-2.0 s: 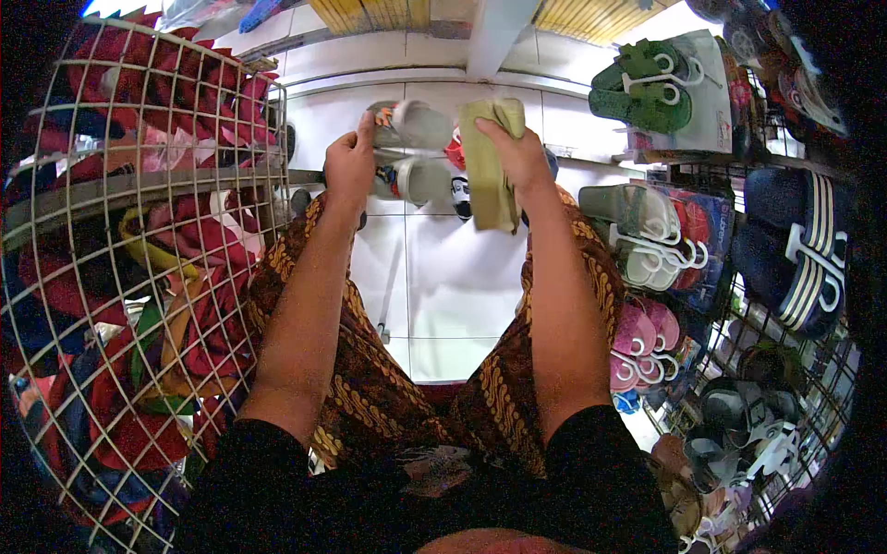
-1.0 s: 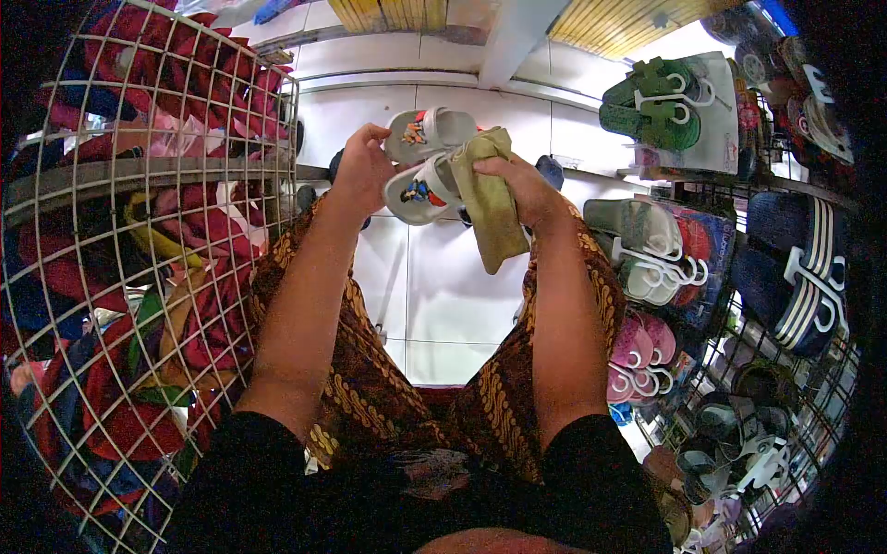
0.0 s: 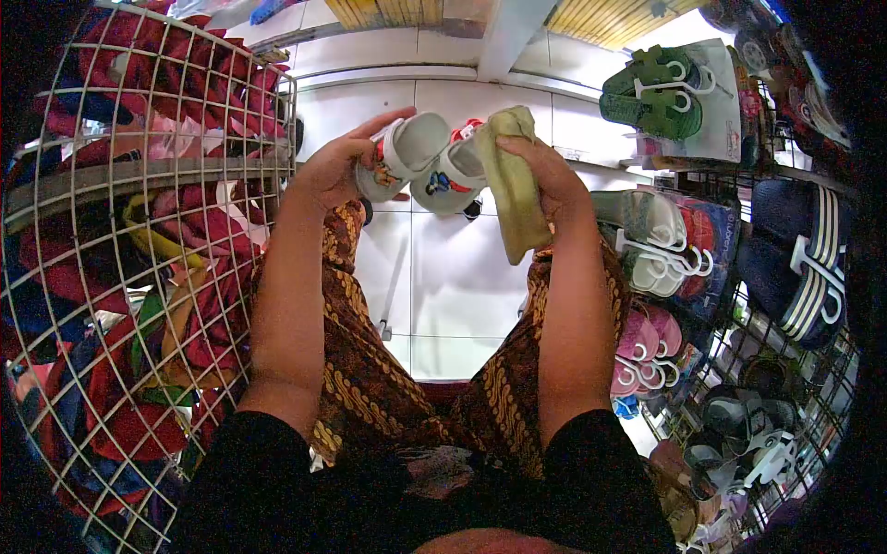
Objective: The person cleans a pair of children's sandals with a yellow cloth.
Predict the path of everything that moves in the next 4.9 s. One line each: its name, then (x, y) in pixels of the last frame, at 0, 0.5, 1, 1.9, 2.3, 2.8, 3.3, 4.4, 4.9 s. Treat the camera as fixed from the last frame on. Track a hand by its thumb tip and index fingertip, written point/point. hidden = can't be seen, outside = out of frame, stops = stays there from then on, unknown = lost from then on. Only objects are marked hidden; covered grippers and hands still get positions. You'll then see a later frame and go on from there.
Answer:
pair of light grey children's sandals: (427, 163) (430, 174) (418, 145) (391, 133) (396, 136) (384, 126) (410, 138) (423, 158) (424, 150)
yellow cloth: (511, 183) (526, 186) (518, 157) (457, 173) (453, 182) (520, 138) (543, 164) (466, 156) (476, 140)
left hand: (372, 155)/(409, 114) (368, 124)/(446, 123) (357, 122)/(433, 108) (351, 114)/(396, 102) (364, 119)/(406, 107) (334, 111)/(381, 88) (370, 118)/(408, 103) (408, 114)/(421, 109) (386, 103)/(435, 109)
right hand: (501, 136)/(490, 140) (517, 135)/(495, 133) (541, 110)/(523, 102) (438, 183)/(418, 155) (434, 191)/(415, 166) (503, 124)/(518, 98) (485, 159)/(469, 127) (474, 165)/(459, 136) (471, 151)/(474, 122)

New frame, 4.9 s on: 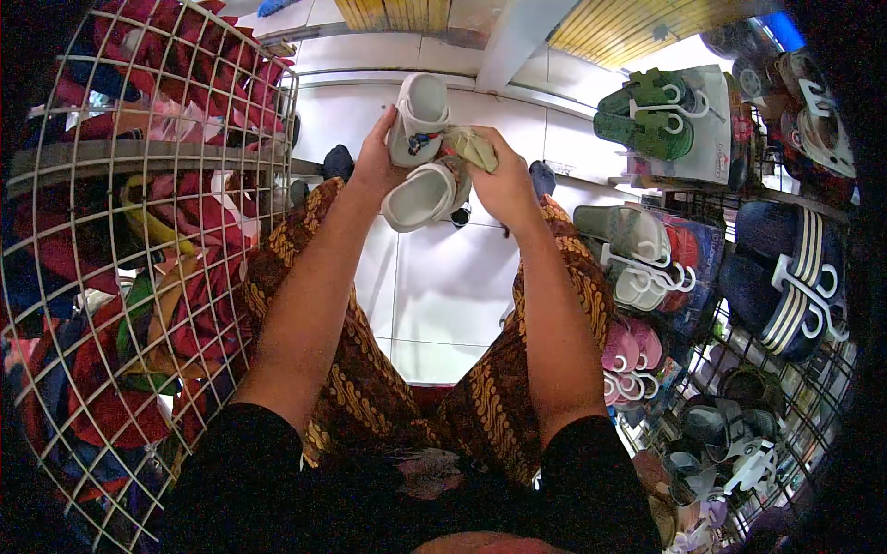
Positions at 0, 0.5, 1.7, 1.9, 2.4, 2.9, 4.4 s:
pair of light grey children's sandals: (421, 155) (389, 144) (390, 144) (393, 153) (397, 145) stops
yellow cloth: (473, 148) (468, 202) (476, 217) (461, 215) (468, 207) (482, 188) (493, 183)
left hand: (388, 106)/(435, 116) (378, 109)/(425, 98) (362, 110)/(405, 99) (358, 110)/(408, 101) (328, 110)/(410, 92) (330, 106)/(409, 86) (335, 107)/(401, 96)
right hand: (468, 159)/(472, 131) (456, 178)/(441, 164) (497, 155)/(434, 164) (464, 156)/(430, 164) (477, 140)/(443, 144) (464, 167)/(467, 154) (483, 144)/(480, 142)

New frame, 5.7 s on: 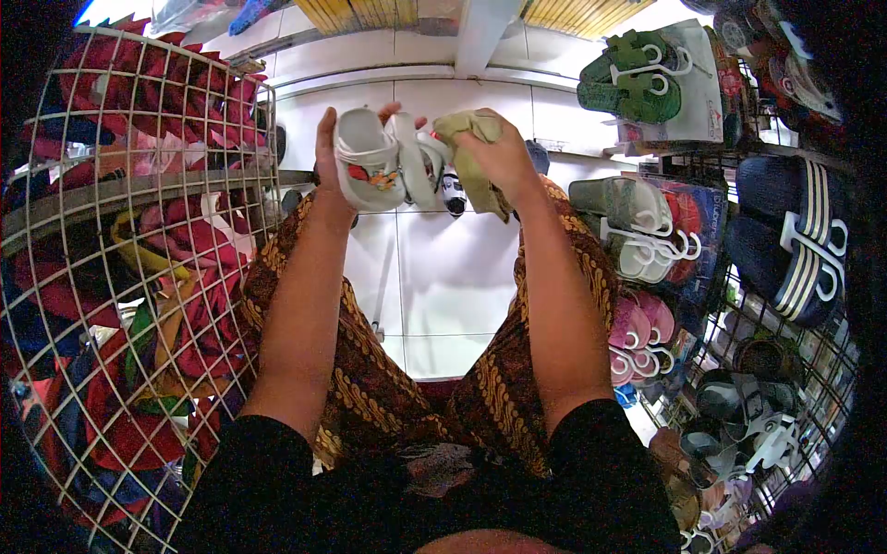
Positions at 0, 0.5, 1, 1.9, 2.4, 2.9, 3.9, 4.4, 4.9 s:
pair of light grey children's sandals: (388, 159) (399, 166) (396, 164) (407, 171) (408, 165) (413, 169) (399, 151) (390, 148) (380, 137)
yellow cloth: (473, 159) (465, 157) (477, 161) (469, 142) (465, 141) (472, 139) (476, 183) (460, 182) (470, 174)
left hand: (333, 108)/(403, 102) (370, 112)/(422, 120) (388, 137)/(410, 133) (411, 162)/(428, 149) (415, 153)/(429, 155) (423, 158)/(438, 155) (413, 136)/(432, 138) (401, 133)/(428, 130) (375, 126)/(411, 105)
right hand: (455, 138)/(461, 124) (439, 153)/(450, 138) (450, 134)/(465, 129) (452, 154)/(470, 139) (442, 152)/(461, 140) (446, 149)/(470, 138) (474, 144)/(449, 129) (448, 152)/(441, 139) (465, 129)/(456, 122)

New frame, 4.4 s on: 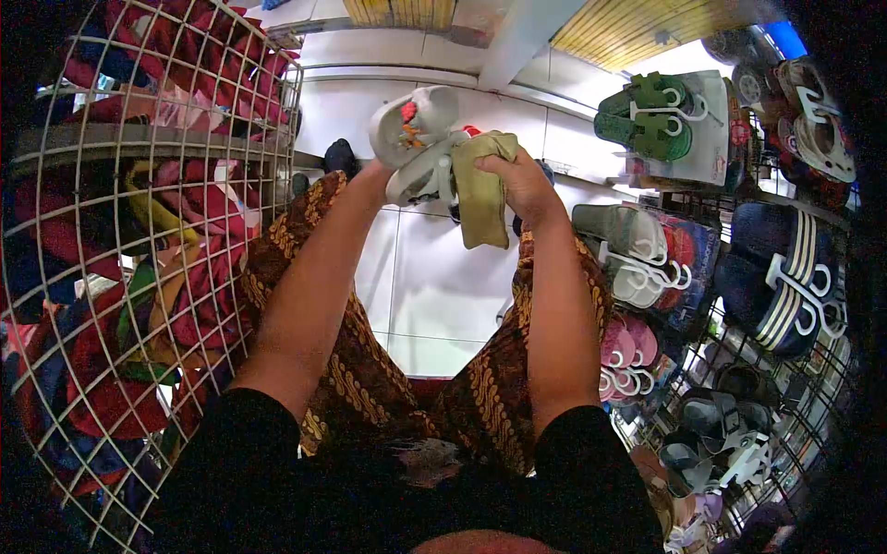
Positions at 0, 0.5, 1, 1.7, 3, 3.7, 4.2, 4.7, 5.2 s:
pair of light grey children's sandals: (420, 145) (414, 134) (430, 133) (461, 133) (423, 125) (429, 129) (412, 129) (412, 136) (415, 128)
yellow cloth: (482, 188) (494, 182) (498, 176) (507, 179) (489, 169) (488, 159) (507, 168) (522, 132) (494, 131)
left hand: (433, 133)/(457, 135) (413, 122)/(447, 108) (390, 101)/(434, 97) (405, 103)/(457, 120) (401, 106)/(397, 115) (420, 114)/(402, 118) (387, 102)/(393, 119) (394, 113)/(385, 130) (407, 109)/(394, 124)
right hand: (477, 159)/(470, 145) (498, 140)/(488, 132) (523, 122)/(507, 120) (540, 122)/(514, 119) (481, 155)/(487, 143) (477, 156)/(498, 150) (500, 137)/(510, 133) (546, 119)/(551, 111) (462, 152)/(470, 145)

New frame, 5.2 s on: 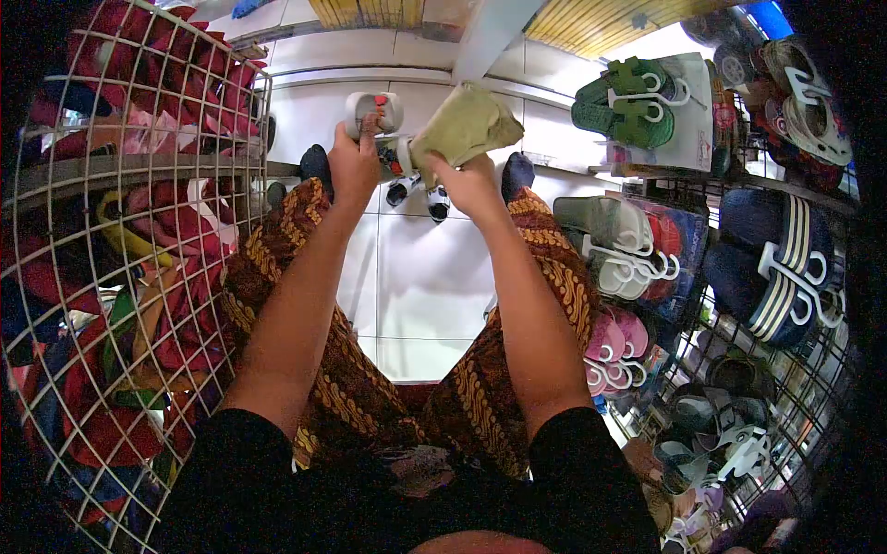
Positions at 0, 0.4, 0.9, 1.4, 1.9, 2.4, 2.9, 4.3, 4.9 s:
pair of light grey children's sandals: (383, 132) (400, 123) (459, 346) (451, 428) (495, 456) (486, 434) (490, 428) (485, 412) (479, 439)
yellow cloth: (464, 129) (562, 114) (571, 415) (456, 485) (481, 478) (494, 455) (484, 451) (480, 458) (532, 463)
left hand: (373, 113)/(362, 128) (366, 98)/(381, 106) (367, 288)/(449, 273) (416, 417)/(441, 384) (499, 447)/(503, 418) (486, 405)/(493, 393) (482, 397)/(493, 383) (472, 376)/(481, 365) (488, 409)/(491, 401)
right hand: (431, 153)/(441, 144) (521, 117)/(533, 115) (522, 429)/(546, 390) (478, 488)/(486, 494) (501, 496)/(503, 476) (513, 477)/(516, 452) (505, 480)/(512, 455) (502, 487)/(506, 459) (523, 481)/(541, 465)

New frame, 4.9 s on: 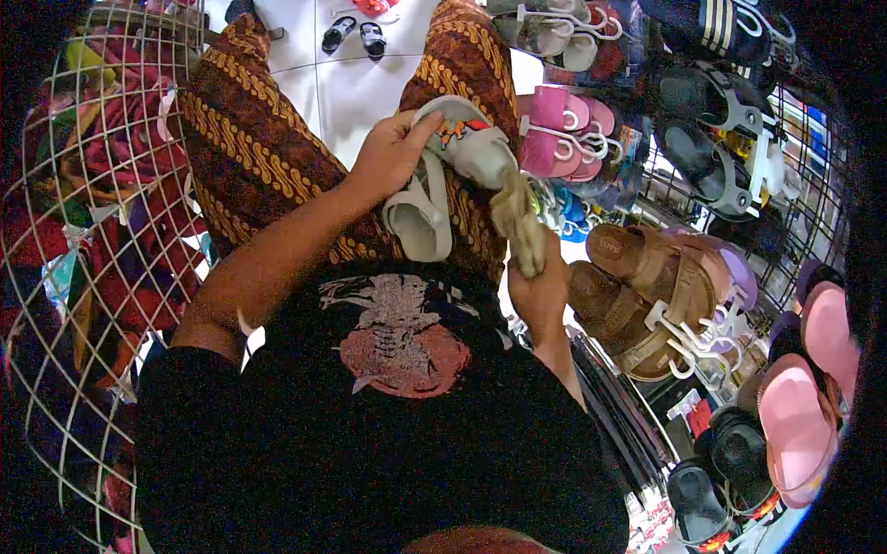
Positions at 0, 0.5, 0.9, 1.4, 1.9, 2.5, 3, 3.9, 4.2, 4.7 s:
pair of light grey children's sandals: (441, 177) (443, 179) (436, 169) (420, 226) (425, 222) (425, 214) (419, 211) (417, 234) (435, 232) (418, 225)
yellow cloth: (518, 222) (522, 207) (516, 240) (516, 228) (515, 217) (541, 177) (512, 208) (508, 175) (531, 181) (513, 209)
left hand: (440, 119)/(445, 129) (449, 127)/(452, 127) (444, 111)/(450, 117) (475, 174)/(453, 172) (475, 172)/(452, 172) (468, 175)/(457, 173) (457, 169)/(465, 154) (444, 198)/(476, 177) (486, 193)/(491, 183) (465, 178)/(475, 169)
right hand: (515, 254)/(530, 220) (528, 254)/(543, 222) (500, 286)/(514, 247) (512, 276)/(529, 247) (515, 267)/(531, 234) (511, 210)/(512, 206) (497, 258)/(507, 235) (487, 220)/(489, 219) (525, 204)/(504, 204) (486, 233)/(500, 219)

